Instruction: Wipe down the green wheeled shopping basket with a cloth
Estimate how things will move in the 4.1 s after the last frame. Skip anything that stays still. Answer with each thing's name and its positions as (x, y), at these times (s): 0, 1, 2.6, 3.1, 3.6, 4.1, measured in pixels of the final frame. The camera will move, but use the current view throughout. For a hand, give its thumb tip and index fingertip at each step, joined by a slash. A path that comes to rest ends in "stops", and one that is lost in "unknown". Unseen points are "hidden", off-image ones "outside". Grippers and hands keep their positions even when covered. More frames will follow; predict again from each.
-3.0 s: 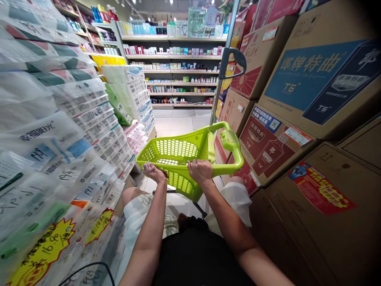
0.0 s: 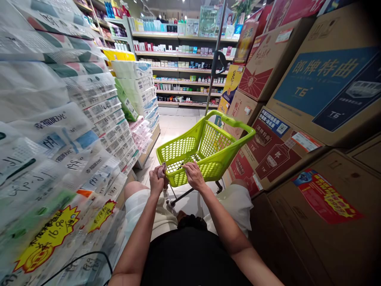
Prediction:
small pinkish-grey cloth: (162, 172) (168, 175) hidden (169, 173) (175, 182) (185, 183)
left hand: (163, 179)/(164, 169) (163, 182)/(172, 172) unknown
right hand: (186, 171)/(180, 168) (193, 179)/(183, 174) (200, 180)/(191, 176) (200, 180)/(190, 175) (204, 178)/(195, 170) (205, 178)/(196, 170)

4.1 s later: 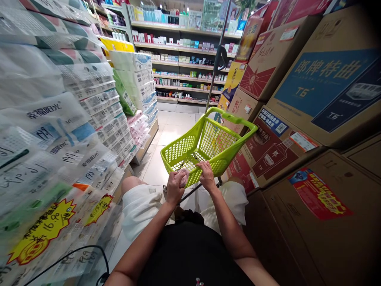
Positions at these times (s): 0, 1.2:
small pinkish-grey cloth: (183, 179) (169, 180)
left hand: (180, 186)/(186, 175) (171, 186)/(173, 179)

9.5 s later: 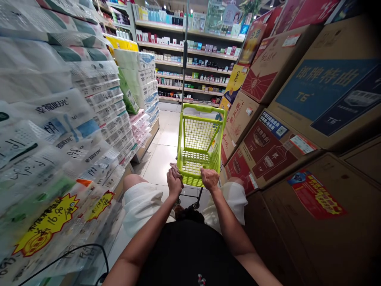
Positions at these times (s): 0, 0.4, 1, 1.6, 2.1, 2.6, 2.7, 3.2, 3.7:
small pinkish-grey cloth: (175, 170) (177, 167) (182, 170) (187, 159) (184, 152) (180, 150) (180, 151) (177, 160) hidden
left hand: (177, 178)/(177, 173) (180, 175)/(178, 168) (183, 170)/(185, 165) (190, 165)/(193, 161) (185, 155)/(189, 153) (183, 151)/(184, 147) (182, 154)/(182, 149) (181, 160)/(180, 159) unknown

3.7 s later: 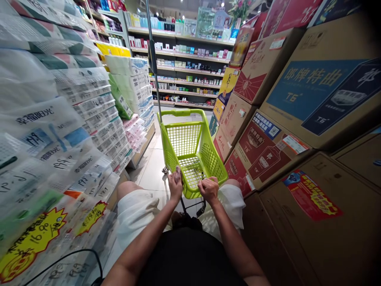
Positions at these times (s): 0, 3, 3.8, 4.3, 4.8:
small pinkish-grey cloth: hidden (173, 172) (162, 165) (177, 171) (164, 153)
right hand: (200, 180)/(202, 190) (188, 189)/(195, 191) (193, 191)/(197, 197) (194, 192)/(197, 198) (191, 187)/(190, 185)

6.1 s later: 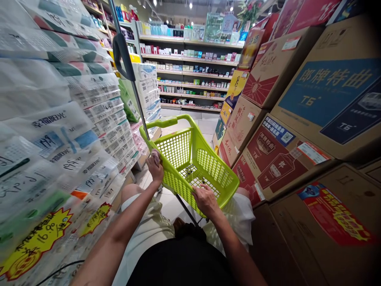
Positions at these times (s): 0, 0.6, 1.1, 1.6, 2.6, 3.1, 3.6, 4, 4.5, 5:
small pinkish-grey cloth: (155, 157) (149, 153) (161, 164) (173, 170) (169, 164) (189, 188) (191, 182) (192, 178) (174, 161) (154, 143)
left hand: (156, 161)/(157, 157) (152, 158)/(149, 152) (160, 156)/(159, 157) (172, 159)/(171, 158) (164, 156)/(163, 156) (189, 180)/(187, 178) unknown
right hand: (194, 192)/(190, 189) (195, 192)/(191, 189) (195, 191)/(190, 188) (197, 192)/(192, 187) (199, 189)/(192, 186) (225, 182)/(214, 179) (223, 182)/(213, 179) (218, 182)/(209, 181) (194, 190)/(193, 185) (207, 184)/(204, 183)

